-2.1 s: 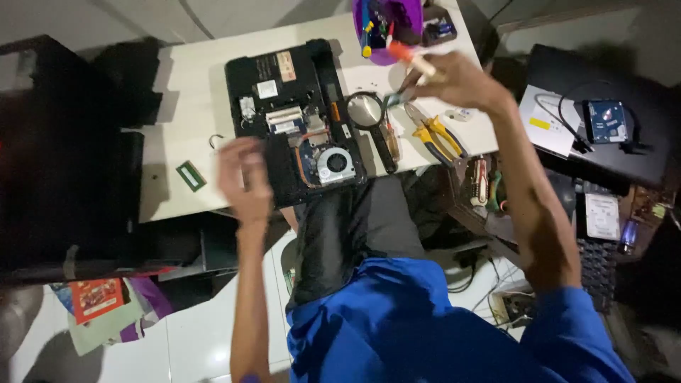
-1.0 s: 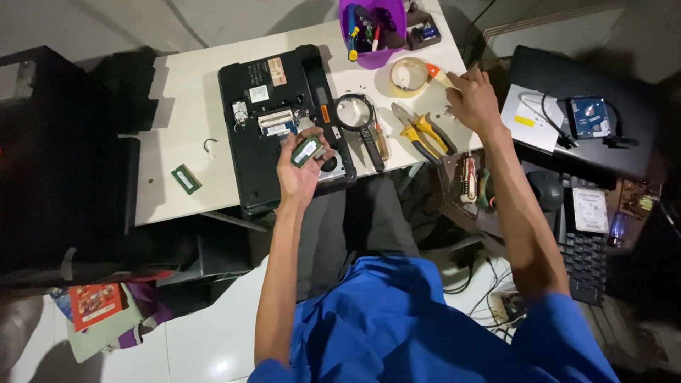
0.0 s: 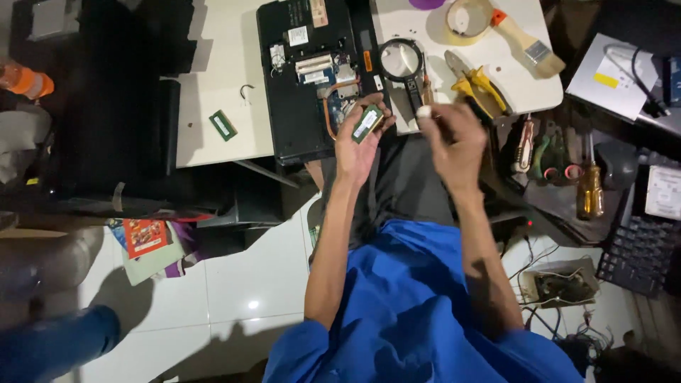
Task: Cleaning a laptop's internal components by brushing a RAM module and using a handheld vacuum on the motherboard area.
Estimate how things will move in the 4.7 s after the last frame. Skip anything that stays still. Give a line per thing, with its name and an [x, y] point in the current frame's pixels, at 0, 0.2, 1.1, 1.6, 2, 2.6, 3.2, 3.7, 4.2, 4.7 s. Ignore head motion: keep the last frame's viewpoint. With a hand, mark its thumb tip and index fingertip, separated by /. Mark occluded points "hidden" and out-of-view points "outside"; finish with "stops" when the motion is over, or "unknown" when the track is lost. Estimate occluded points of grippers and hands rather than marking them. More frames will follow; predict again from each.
green RAM module with white label: [367, 123] [371, 131] stops
small white eraser: [424, 113] [398, 131] [383, 144] [386, 141] [384, 142] [405, 130] [402, 135] [397, 133] stops
left hand: [361, 108]/[379, 95] [366, 117]/[382, 102] [367, 122]/[383, 110] [367, 121]/[382, 110] [369, 117]/[383, 106] [365, 116]/[385, 105] [364, 120]/[385, 109] [365, 124]/[384, 111] [364, 118]/[384, 108] [362, 117]/[384, 108]
right hand: [422, 118]/[427, 109] [398, 134]/[402, 118] [382, 147]/[386, 137] [385, 146]/[389, 139] [381, 146]/[385, 140] [409, 133]/[410, 121] [398, 138]/[402, 123] [394, 136]/[398, 126] stops

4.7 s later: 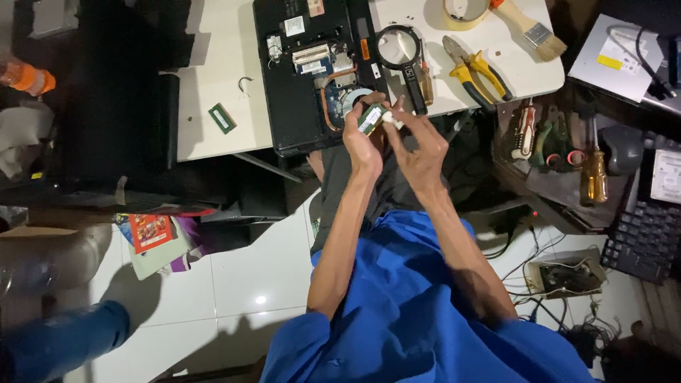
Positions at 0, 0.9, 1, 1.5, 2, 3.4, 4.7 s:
small white eraser: [392, 119] [395, 117] [395, 116] [390, 119] [380, 133] [396, 120] [387, 122]
right hand: [387, 122]/[392, 113] [396, 120]/[395, 109] [393, 120]/[396, 107] [383, 125]/[391, 116] [375, 134]/[379, 126] [394, 123]/[396, 113] [383, 126]/[390, 117]

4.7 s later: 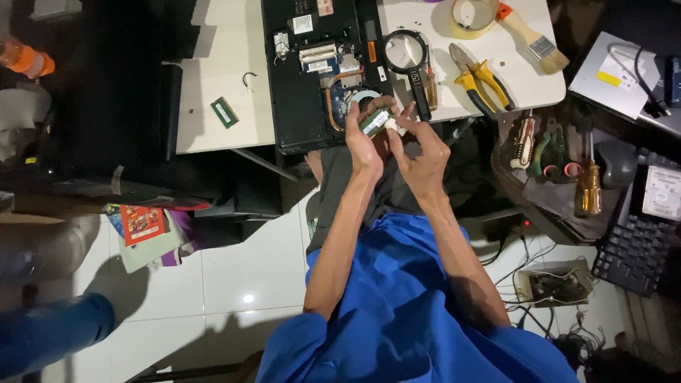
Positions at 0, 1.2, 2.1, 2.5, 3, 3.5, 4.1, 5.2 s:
small white eraser: [395, 126] [390, 129] [404, 130] [406, 132] [396, 125] [388, 130] [381, 138] [378, 135]
left hand: [356, 100]/[395, 99] [357, 100]/[393, 96] [374, 102]/[396, 89] [353, 97]/[392, 85] [332, 91]/[377, 84] [330, 89]/[382, 91] [329, 93]/[372, 118] [324, 86]/[363, 111]
right hand: [391, 129]/[397, 120] [382, 133]/[389, 126] [390, 122]/[385, 128] [390, 127]/[391, 138] [400, 130]/[396, 110] [385, 134]/[388, 122] [380, 138]/[377, 129] [379, 141]/[375, 129]

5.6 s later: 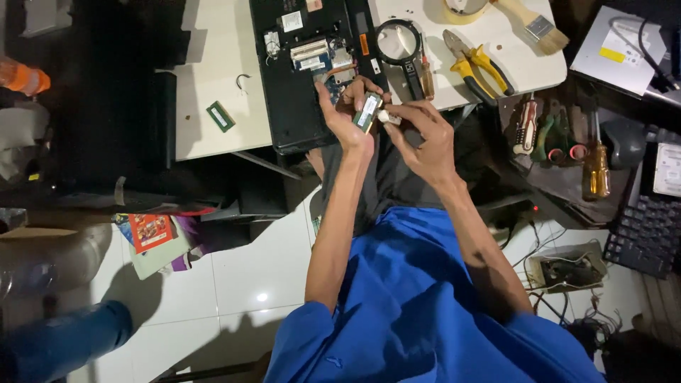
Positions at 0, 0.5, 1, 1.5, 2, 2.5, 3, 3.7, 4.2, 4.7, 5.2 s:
green RAM module with white label: [367, 112] [367, 110] [366, 110] [366, 112] [366, 111] [364, 111] [363, 109] [385, 118] [396, 114] [376, 130] [373, 126]
small white eraser: [387, 117] [378, 127] [379, 123] [373, 135] [378, 125] [372, 134] [377, 125] [411, 129] [417, 136] [397, 154] [410, 132]
left hand: [315, 88]/[361, 112] [319, 91]/[357, 113] [330, 89]/[362, 113] [331, 92]/[363, 118] [313, 97]/[356, 115] [336, 107]/[359, 112] [331, 84]/[365, 106] [340, 88]/[373, 106] [375, 90]/[397, 85] [351, 104]/[377, 91] [335, 95]/[369, 87]
right hand: [390, 120]/[387, 105] [375, 131]/[375, 119] [378, 125]/[377, 116] [372, 138]/[369, 128] [377, 126]/[376, 117] [371, 137]/[367, 129] [376, 127]/[375, 118] [394, 121]/[392, 132] [400, 119]/[406, 124] [400, 137]/[387, 138] [415, 132]/[396, 119]

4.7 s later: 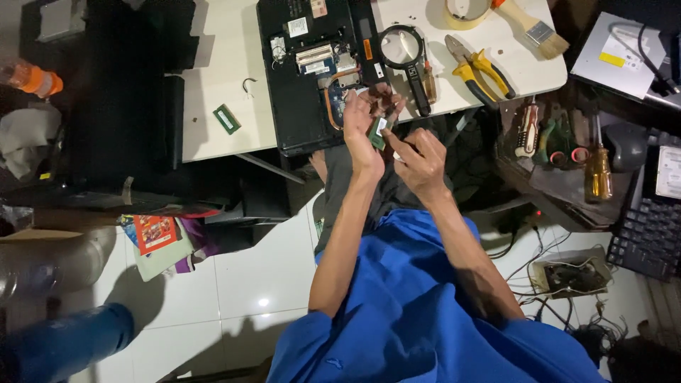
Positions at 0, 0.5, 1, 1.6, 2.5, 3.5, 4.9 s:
green RAM module with white label: [378, 132] [374, 128] [374, 123] [375, 125] [381, 121] [376, 119] [374, 118]
small white eraser: [398, 155] [410, 133] [397, 121] [396, 123] [405, 118] [398, 119] [394, 119]
left hand: [353, 107]/[379, 94] [338, 98]/[370, 90] [337, 91]/[374, 87] [336, 93]/[376, 90] [339, 89]/[383, 82] [333, 88]/[380, 80] [324, 90]/[378, 79]
right hand: [401, 139]/[388, 140] [415, 133]/[397, 120] [398, 124]/[399, 109] [397, 123]/[397, 114] [404, 122]/[407, 113] [396, 120]/[400, 110] [392, 122]/[396, 115]

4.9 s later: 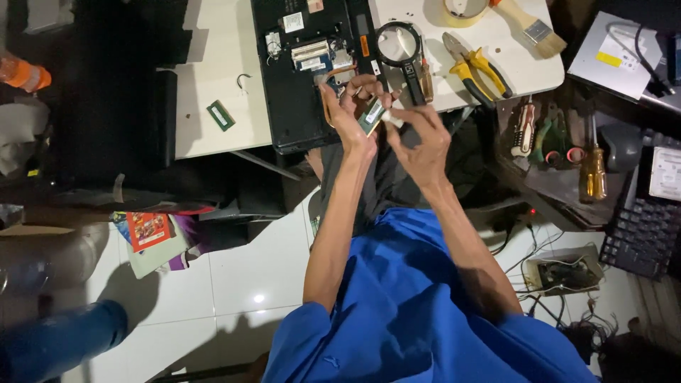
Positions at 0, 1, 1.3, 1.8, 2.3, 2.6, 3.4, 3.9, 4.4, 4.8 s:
small white eraser: [392, 118] [390, 124] [380, 132] [387, 126] [378, 137] [384, 129] [376, 138] [382, 131] [387, 121] [385, 122]
right hand: [389, 121]/[393, 114] [385, 126]/[388, 116] [379, 133]/[378, 123] [385, 127]/[386, 116] [377, 137]/[376, 128] [382, 132]/[382, 121] [374, 141]/[373, 130] [379, 135]/[381, 124] [387, 122]/[385, 113] [386, 126]/[384, 115]

